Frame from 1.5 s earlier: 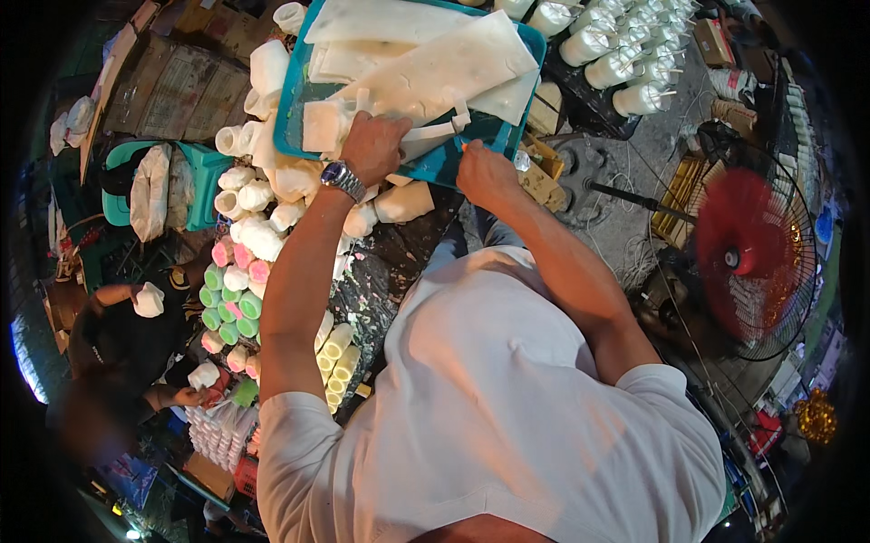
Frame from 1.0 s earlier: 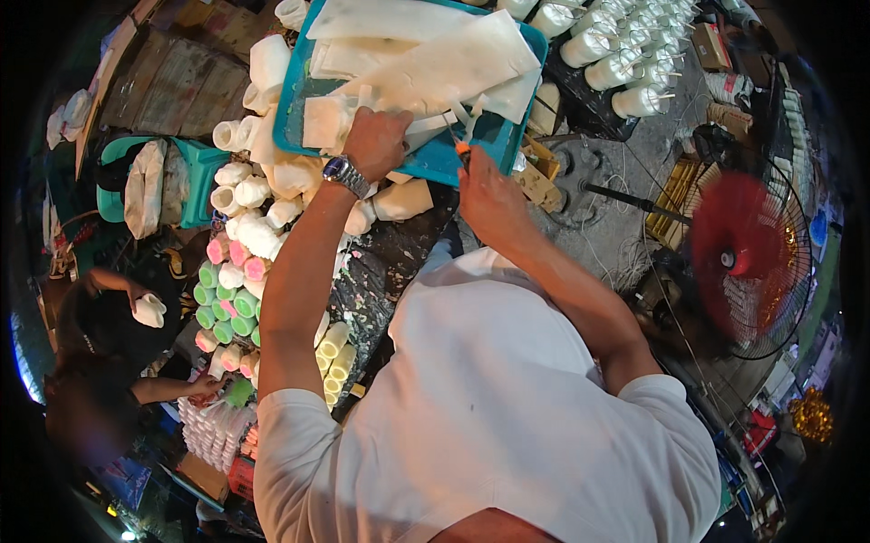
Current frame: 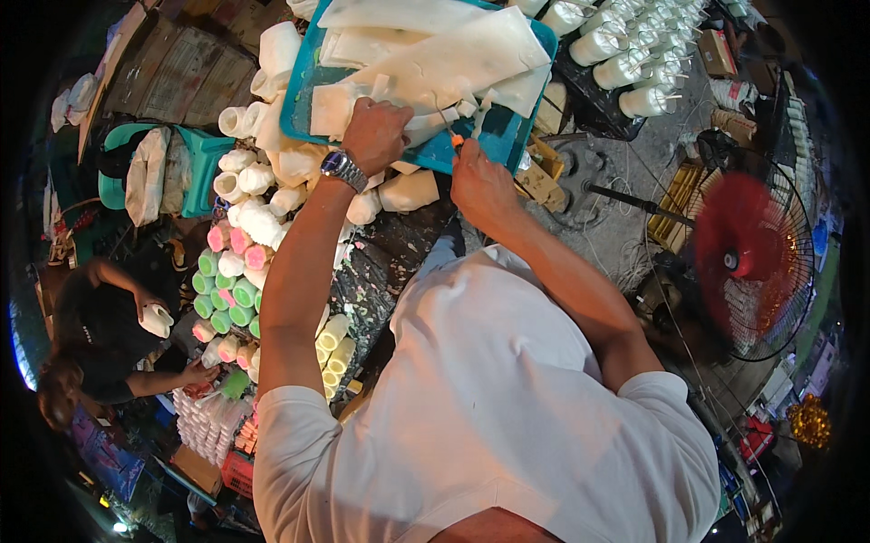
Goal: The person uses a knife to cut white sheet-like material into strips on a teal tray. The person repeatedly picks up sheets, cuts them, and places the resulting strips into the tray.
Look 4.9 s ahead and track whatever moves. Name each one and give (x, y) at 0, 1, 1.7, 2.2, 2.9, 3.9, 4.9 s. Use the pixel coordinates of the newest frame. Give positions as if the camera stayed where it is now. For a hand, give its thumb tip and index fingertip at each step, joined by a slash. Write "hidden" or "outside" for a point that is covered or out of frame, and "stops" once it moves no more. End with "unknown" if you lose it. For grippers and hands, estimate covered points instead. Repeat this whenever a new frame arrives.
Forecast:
orange and black utility knife: (457, 140) (445, 141) (469, 149) (443, 155) (430, 148) (456, 115) (405, 113)
ragged white wax piece: (421, 126) (416, 127) (418, 127) (417, 131) (405, 133) (394, 127) (381, 132)
left hand: (400, 135)/(405, 124) (407, 134)/(408, 125) (406, 141)/(408, 124) (406, 145)/(410, 128) (396, 134)/(399, 115) (392, 152)/(379, 138) (390, 154)/(362, 148)
right hand: (458, 163)/(470, 162) (451, 174)/(461, 163) (466, 175)/(480, 171) (452, 179)/(460, 171) (430, 172)/(446, 168) (436, 138)/(457, 127) (404, 132)/(413, 116)

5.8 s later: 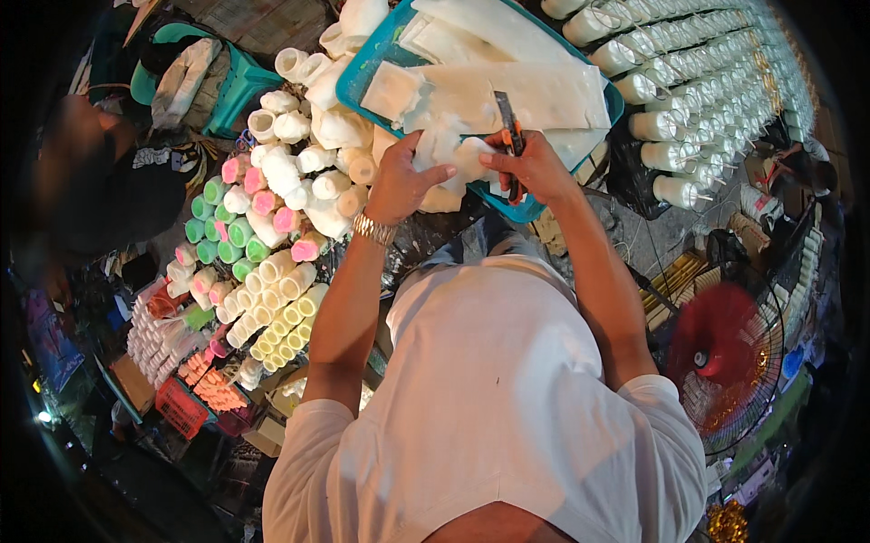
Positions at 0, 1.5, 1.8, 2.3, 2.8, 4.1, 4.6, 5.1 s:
orange and black utility knife: (513, 138) (499, 181) (496, 177) (501, 161) (489, 177) (485, 188) (486, 170) (502, 191)
ragged white wax piece: (449, 153) (461, 167) (463, 168) (454, 169) (384, 159) (471, 167) (430, 144) (464, 162)
left hand: (453, 170)/(448, 142) (456, 181)/(459, 160) (457, 186)/(464, 168) (454, 166)/(448, 141) (365, 154)/(368, 139) (465, 176)/(467, 159) (428, 151)/(418, 137) (452, 176)/(453, 160)
right hand: (482, 163)/(487, 154) (503, 197)/(506, 173) (497, 189)/(498, 172) (501, 182)/(507, 175) (504, 196)/(508, 189) (483, 202)/(495, 202) (490, 190)/(500, 195) (498, 211)/(514, 211)

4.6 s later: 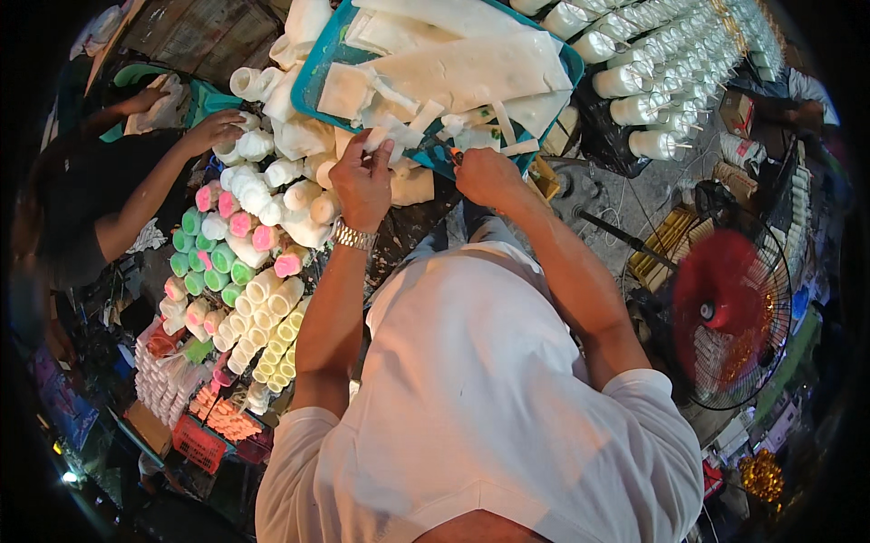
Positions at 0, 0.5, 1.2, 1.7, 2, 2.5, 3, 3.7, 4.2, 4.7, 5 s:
orange and black utility knife: (454, 153) (470, 171) (442, 159) (457, 170) (481, 166) (472, 178) (478, 158) (583, 83) (584, 89) (572, 86) (578, 77)
long cream wax sheet: (466, 75) (466, 75) (466, 75) (466, 75) (466, 75) (466, 75) (466, 75) (468, 69) (471, 72) (466, 52) (472, 45)
ragged white wax piece: (390, 136) (428, 148) (429, 139) (417, 130) (419, 139) (447, 153) (462, 162) hidden hidden hidden hidden
left hand: (390, 143)/(378, 131) (419, 164)/(417, 148) (422, 150)/(417, 135) (416, 141)/(403, 123) (415, 146)/(409, 130) (435, 163)/(436, 146) (453, 159)/(463, 147) (450, 95)/(441, 53) (454, 91)/(451, 65) (450, 67)/(464, 51) (444, 48)/(441, 37)
right hand: (461, 173)/(472, 176) (470, 192)/(486, 188) (451, 187)/(460, 181) (469, 194)/(480, 191) (482, 189)/(497, 188) (475, 194)/(490, 191) (479, 178)/(491, 177) (560, 93)/(568, 103) (554, 101)/(561, 93) (545, 98)/(552, 91) (551, 93)/(558, 88)

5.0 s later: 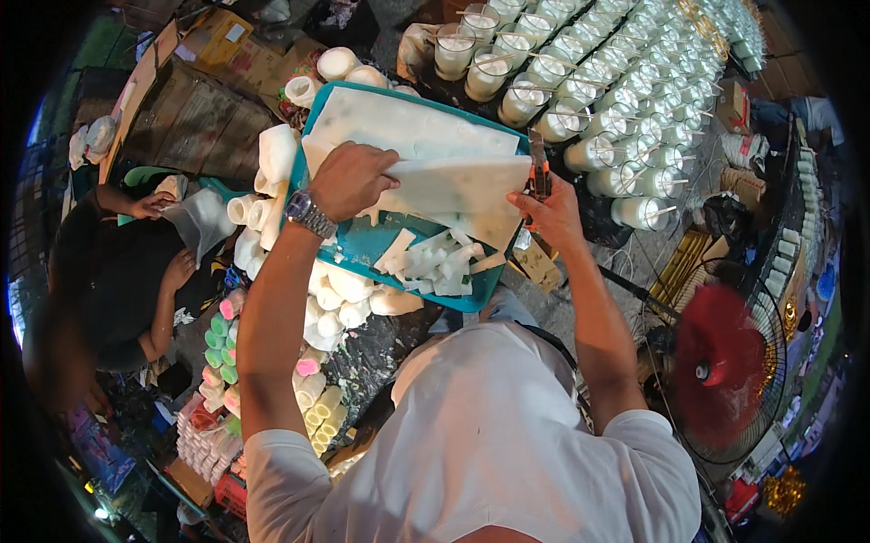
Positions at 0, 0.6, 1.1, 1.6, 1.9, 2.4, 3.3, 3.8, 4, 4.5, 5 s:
orange and black utility knife: (538, 171) (485, 184) (474, 216) (474, 221) (483, 236) (523, 217) (475, 193) (488, 111) (503, 185) (469, 237) (466, 231)
long cream wax sheet: (417, 181) (412, 185) (387, 189) (386, 190) (386, 190) (386, 190) (387, 200) (395, 172) stops
white wax sheet offcut: hidden hidden (492, 171) (493, 167) (489, 169) (488, 192) (405, 253) (411, 238) (429, 228) (434, 227) (436, 224)
left hand: (394, 184)/(390, 171) (427, 187)/(412, 182) (423, 180)/(411, 175) (497, 169)/(512, 125) (478, 179)/(501, 140) (470, 204)/(468, 188) (392, 260)/(379, 257) (406, 246)/(392, 243) (421, 239)/(411, 233) (422, 240)/(420, 229) (423, 239)/(419, 227)
right hand: (512, 197)/(519, 188) (479, 211)/(494, 211) (477, 240)/(485, 239) (476, 245)/(485, 245) (486, 254)/(497, 253) (514, 237)/(522, 233) (453, 217)/(472, 215) (471, 132)/(488, 129) (492, 203)/(506, 193) (470, 256)/(486, 255) (480, 255)/(487, 255)

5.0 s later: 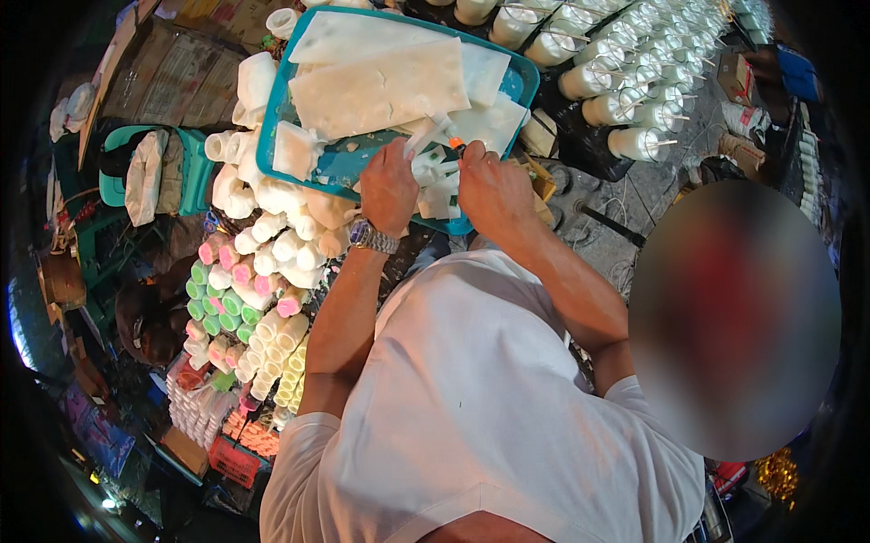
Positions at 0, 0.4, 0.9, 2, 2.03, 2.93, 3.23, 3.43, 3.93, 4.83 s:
orange and black utility knife: (455, 144) (459, 150) (445, 157) (466, 159) (465, 160) (453, 156) (467, 162) (447, 155) (449, 155) (386, 168)
white wax sheet offcut: (423, 136) (425, 143) (413, 142) (415, 139) (417, 140) (420, 152) (420, 140) (423, 138) (423, 143) (370, 166)
left hand: (408, 154)/(405, 140) (412, 166)/(409, 149) (401, 158)/(401, 143) (405, 152)/(401, 136) (408, 153)/(404, 137) (412, 160)/(410, 142) (413, 150)/(408, 137) (414, 148)/(411, 135) (416, 148)/(413, 134) (358, 163)/(353, 151)
right hand: (471, 170)/(479, 169) (469, 174)/(475, 169) (446, 175)/(466, 173) (466, 183)/(483, 178) (460, 184)/(478, 179) (465, 178)/(473, 174) (465, 184)/(483, 181) (452, 177)/(467, 176) (461, 174)/(467, 172) (395, 188)/(409, 187)

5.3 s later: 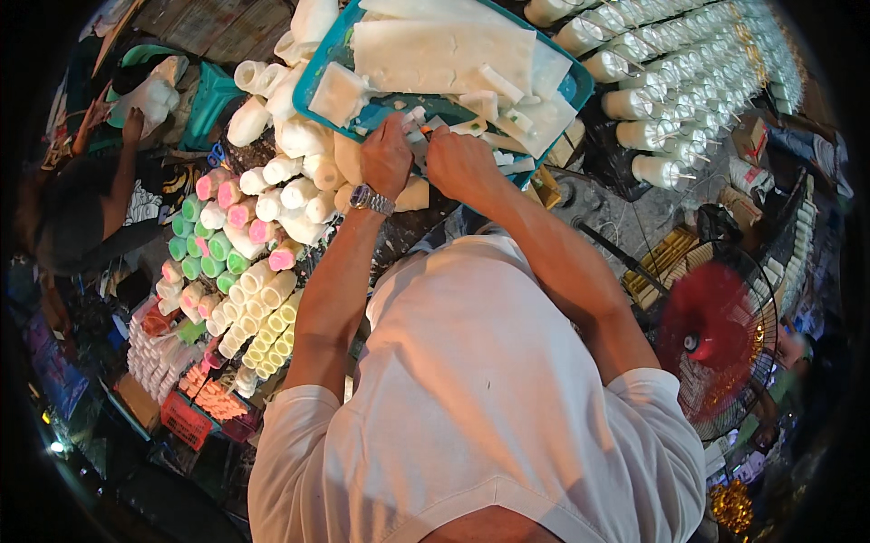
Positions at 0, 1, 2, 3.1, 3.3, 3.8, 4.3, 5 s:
orange and black utility knife: (426, 130) (432, 159) (416, 126) (397, 122) (398, 126) (386, 118) (387, 125) (379, 126)
square white wax slab: (337, 94) (346, 91) (378, 116) (364, 111) (370, 115) (350, 113) (350, 117) (357, 113)
left hand: (400, 128)/(402, 118) (352, 109)/(326, 65) (370, 126)/(366, 116) (369, 119)/(362, 114) (368, 121)/(363, 114) (354, 121)/(341, 114) (356, 123)/(349, 113) (357, 124)/(351, 114)
right hand: (435, 156)/(445, 154) (436, 179)/(455, 176) (419, 152)/(438, 155) (400, 151)/(418, 152) (403, 150)/(416, 149) (393, 148)/(411, 150) (404, 148)/(413, 143) (394, 152)/(402, 150)

